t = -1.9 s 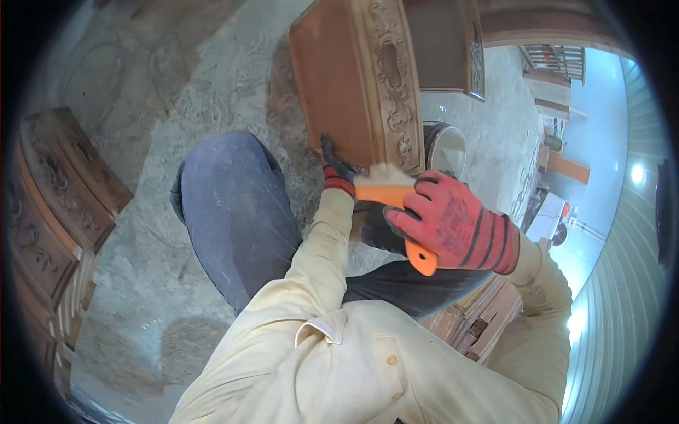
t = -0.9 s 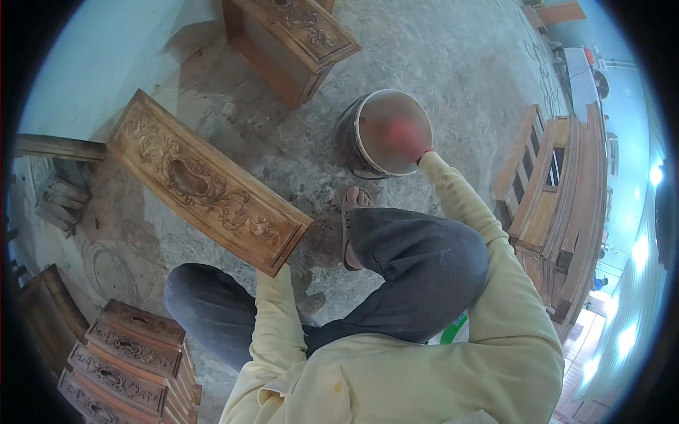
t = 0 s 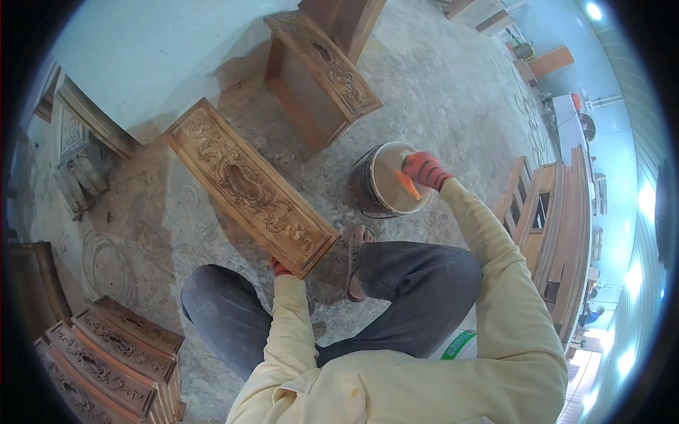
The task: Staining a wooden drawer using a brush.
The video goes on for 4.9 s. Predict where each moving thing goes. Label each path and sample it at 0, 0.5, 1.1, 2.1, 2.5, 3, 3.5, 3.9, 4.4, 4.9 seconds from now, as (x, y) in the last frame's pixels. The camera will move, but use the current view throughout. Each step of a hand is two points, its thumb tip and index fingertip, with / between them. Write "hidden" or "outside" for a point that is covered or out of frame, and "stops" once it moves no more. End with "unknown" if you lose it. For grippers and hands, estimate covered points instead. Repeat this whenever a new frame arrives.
orange paint brush: (407, 181) (429, 174) (419, 167) (453, 167) (321, 105) (210, 98) (207, 107) (220, 134) (231, 144) (228, 165)
carved wooden drawer: (248, 189) (233, 186) (216, 189) (255, 184) (272, 174) (283, 165) (287, 164) stops
left hand: (271, 243)/(282, 233) (269, 245)/(279, 236) (314, 233)/(308, 219) (268, 239)/(274, 227) (270, 244)/(272, 231) (280, 240)/(282, 227) (282, 240)/(284, 228) stops
right hand: (406, 177)/(410, 176) (438, 164)/(439, 166) (454, 168)/(452, 174) (484, 168)/(467, 163) (361, 72)/(339, 71) (214, 71)/(212, 74) (214, 92)/(209, 86) (231, 120)/(215, 115) (237, 128)/(229, 121) (234, 146)/(227, 140)

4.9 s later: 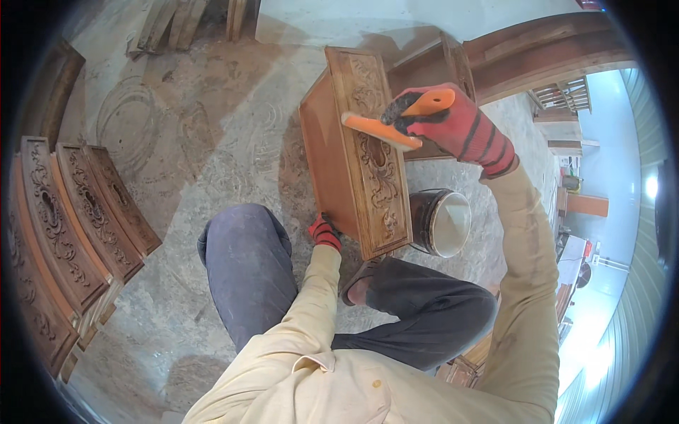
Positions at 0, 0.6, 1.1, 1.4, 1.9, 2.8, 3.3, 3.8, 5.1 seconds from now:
orange paint brush: (390, 126) (417, 166) (411, 143) (414, 149) (426, 173) (433, 207) (410, 227) (440, 236) (395, 53)
right hand: (415, 118)/(405, 107) (434, 148)/(429, 148) (426, 126)/(427, 125) (426, 129)/(423, 126) (444, 175)/(437, 163) (450, 222)/(447, 211) (433, 250)/(423, 232) (453, 243)/(446, 229) (411, 50)/(406, 40)

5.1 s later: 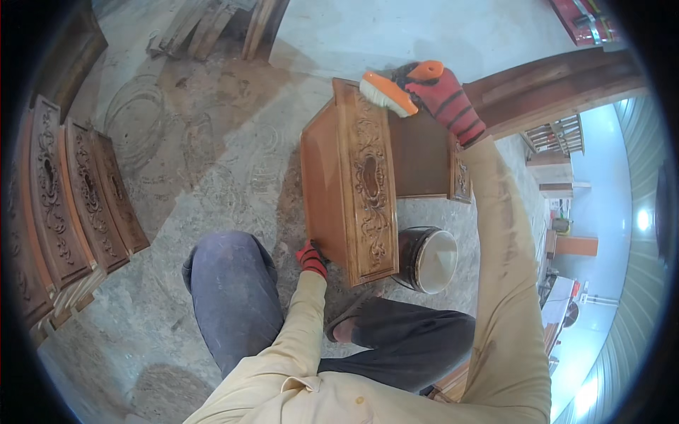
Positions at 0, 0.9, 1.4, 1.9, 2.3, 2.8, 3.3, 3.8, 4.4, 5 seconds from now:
orange paint brush: (395, 90) (380, 274) (310, 95) (312, 135) (350, 300) (382, 327) (417, 302) (396, 318) (373, 302) (435, 259)
carved wooden drawer: (353, 180) (362, 182) (374, 188) (374, 187) (362, 181) (334, 177) (293, 157) (291, 143) (306, 150) (322, 169)
left hand: (301, 231)/(307, 226) (307, 230)/(313, 227) (316, 229)/(322, 224) (316, 242)/(323, 238) (316, 236)/(322, 237) (309, 219)/(319, 218) (287, 209)/(305, 213) (282, 203)/(296, 208) (283, 215)/(297, 220) (303, 221)/(314, 220)
right hand: (409, 88)/(406, 79) (404, 289)/(386, 270) (308, 99)/(326, 90) (323, 138)/(319, 127) (364, 320)/(357, 307) (388, 355)/(398, 332) (402, 323)/(422, 307) (411, 336)/(408, 327) (396, 316)/(389, 307) (455, 247)/(446, 250)

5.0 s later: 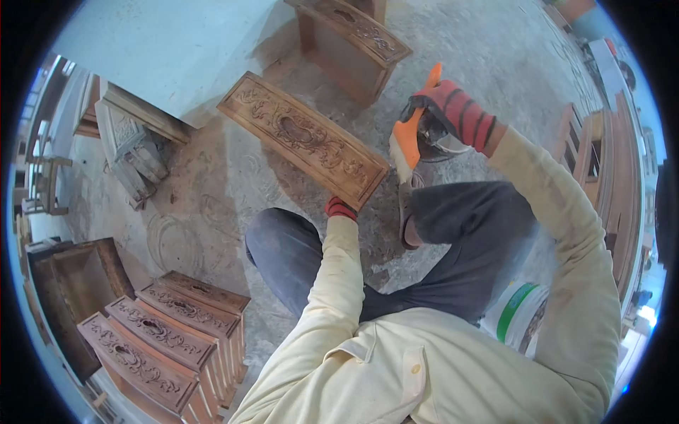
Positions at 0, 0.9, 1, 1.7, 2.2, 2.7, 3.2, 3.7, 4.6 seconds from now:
orange paint brush: (410, 129) (260, 57) (256, 57) (200, 94) (240, 94) (281, 118) (187, 145) (268, 193) (302, 133)
carved wooden drawer: (301, 139) (310, 146) (311, 145) (319, 130) stops
left hand: (327, 184)/(336, 174) (325, 198)/(328, 190) (325, 198)/(328, 190) (337, 187)/(334, 187) (347, 189)/(339, 193) (359, 197)/(344, 195) (360, 196)/(348, 193) (360, 192)/(349, 188) (356, 199)/(343, 193)
right hand: (415, 103)/(413, 113) (259, 34)/(263, 44) (255, 33)/(259, 43) (179, 80)/(189, 83) (237, 73)/(228, 71) (302, 100)/(283, 100) (195, 136)/(187, 134) (269, 180)/(261, 179) (286, 122)/(299, 109)

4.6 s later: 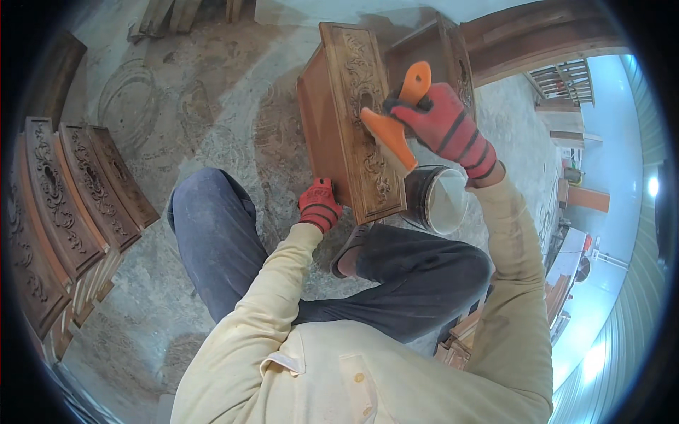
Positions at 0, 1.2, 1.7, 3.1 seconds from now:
orange paint brush: (393, 127) (408, 131) (394, 140) (415, 93)
right hand: (395, 108)/(407, 108) (415, 140)/(414, 132) (419, 144)/(418, 135) (425, 86)/(422, 81)

